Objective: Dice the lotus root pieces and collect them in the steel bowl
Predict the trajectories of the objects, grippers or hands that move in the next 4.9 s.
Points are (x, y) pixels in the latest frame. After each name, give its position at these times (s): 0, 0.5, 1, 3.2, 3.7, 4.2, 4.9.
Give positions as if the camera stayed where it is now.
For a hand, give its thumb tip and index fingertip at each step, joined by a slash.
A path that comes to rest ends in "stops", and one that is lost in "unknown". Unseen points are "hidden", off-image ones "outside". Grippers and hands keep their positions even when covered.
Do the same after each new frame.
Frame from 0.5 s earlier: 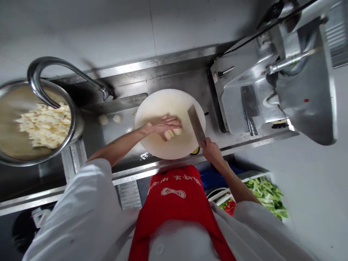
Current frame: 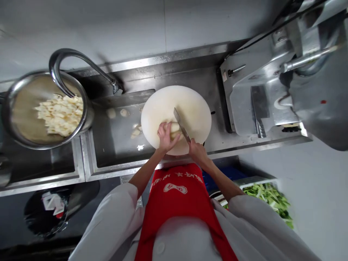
steel cleaver: (182, 127) (177, 124) (169, 124) (177, 135) (179, 135) (180, 129) (181, 134)
peeled lotus root piece: hidden hidden hidden hidden hidden (141, 120) (168, 131)
left hand: (179, 135)/(171, 124) (167, 132)/(167, 128) (165, 134)/(167, 131) unknown
right hand: (190, 145)/(191, 144) (182, 141)/(185, 141) (178, 143)/(180, 143) (177, 147)/(181, 152) (179, 146)/(182, 148) (187, 143)/(189, 143) (191, 146)/(193, 146)

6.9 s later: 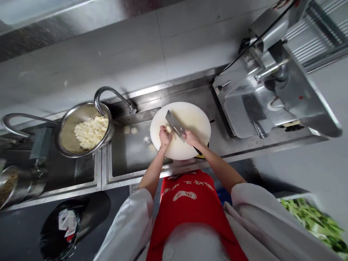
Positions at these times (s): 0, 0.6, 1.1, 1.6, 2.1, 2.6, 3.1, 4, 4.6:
steel cleaver: (176, 125) (177, 139) (190, 120) (194, 135) (180, 126) (200, 128) (188, 132) (177, 130) (172, 132)
peeled lotus root piece: (169, 130) (176, 133) (178, 130) (181, 134) (180, 133) (180, 134) (179, 138) stops
left hand: (172, 131)/(168, 126) (175, 142)/(177, 140) (177, 130)/(178, 128) (180, 131)/(181, 129) (182, 130)/(184, 130) (178, 142)/(184, 131) (178, 137)/(174, 132) (172, 140)/(174, 139) (172, 141)/(174, 140)
right hand: (183, 135)/(184, 136) (188, 147)/(189, 147) (196, 134)/(199, 134) (203, 145)/(206, 145) (191, 135)/(192, 136) (207, 139)/(209, 140) (195, 146)/(197, 146) (186, 144)/(188, 144) (182, 146)/(184, 146)

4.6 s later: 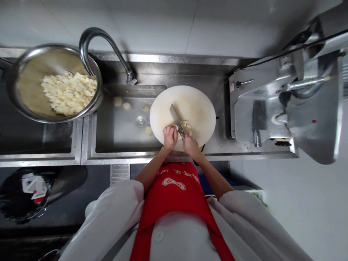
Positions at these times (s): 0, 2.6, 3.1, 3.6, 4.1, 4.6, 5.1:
steel cleaver: (177, 121) (189, 132) (190, 131) (192, 131) (189, 129) (175, 118) (185, 125)
right hand: (185, 139)/(186, 138) (186, 141)/(185, 134) (187, 143)/(187, 141) (194, 142)/(196, 142) (196, 145)/(198, 146) (185, 134)/(186, 135) (193, 140)/(194, 141)

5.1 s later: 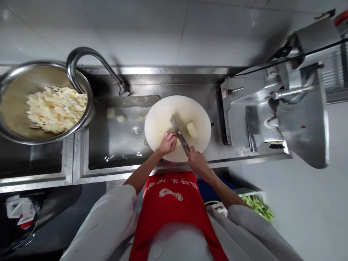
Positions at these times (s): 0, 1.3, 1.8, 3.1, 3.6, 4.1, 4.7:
steel cleaver: (181, 136) (190, 119) (212, 135) (189, 133) (187, 131) (179, 125) (178, 128)
peeled lotus root piece: (175, 138) (185, 130) (185, 133) (179, 138) (178, 138) (177, 138) (173, 139)
left hand: (177, 140)/(180, 139) (191, 135)/(194, 132) (176, 144)/(191, 133) (179, 130)/(180, 127) (178, 136)/(176, 130) (177, 135)/(177, 132) (168, 136)/(169, 133)
right hand: (189, 151)/(191, 152) (196, 137)/(196, 137) (214, 149)/(215, 150) (194, 150)/(195, 150) (191, 149)/(192, 149) (185, 144)/(185, 143) (182, 148)/(183, 148)

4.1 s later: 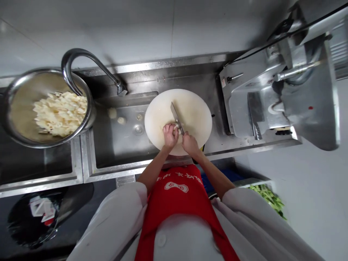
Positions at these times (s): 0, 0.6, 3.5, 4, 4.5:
steel cleaver: (177, 119) (177, 122) hidden hidden (186, 133)
left hand: (177, 129)/(177, 126) (168, 130)/(168, 128) unknown

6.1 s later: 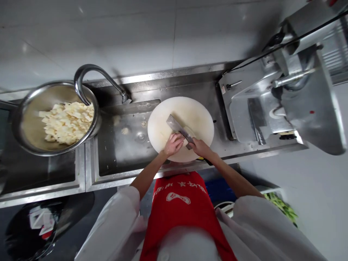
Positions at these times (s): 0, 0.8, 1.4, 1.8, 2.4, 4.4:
steel cleaver: (181, 130) (184, 128) (196, 128) (210, 120) (187, 134) (205, 145)
peeled lotus root piece: (179, 138) (182, 137) (190, 132) (191, 131) (183, 140) (176, 140)
left hand: (184, 143)/(186, 139) (185, 141)/(187, 141) (194, 137)/(195, 132) (191, 144)/(197, 129) (188, 138)/(185, 130) (163, 138)/(161, 129)
right hand: (191, 143)/(192, 143) (195, 142)/(196, 141) (206, 140)/(207, 140) (217, 137)/(218, 138) (194, 154)/(194, 151) (204, 161)/(205, 162)

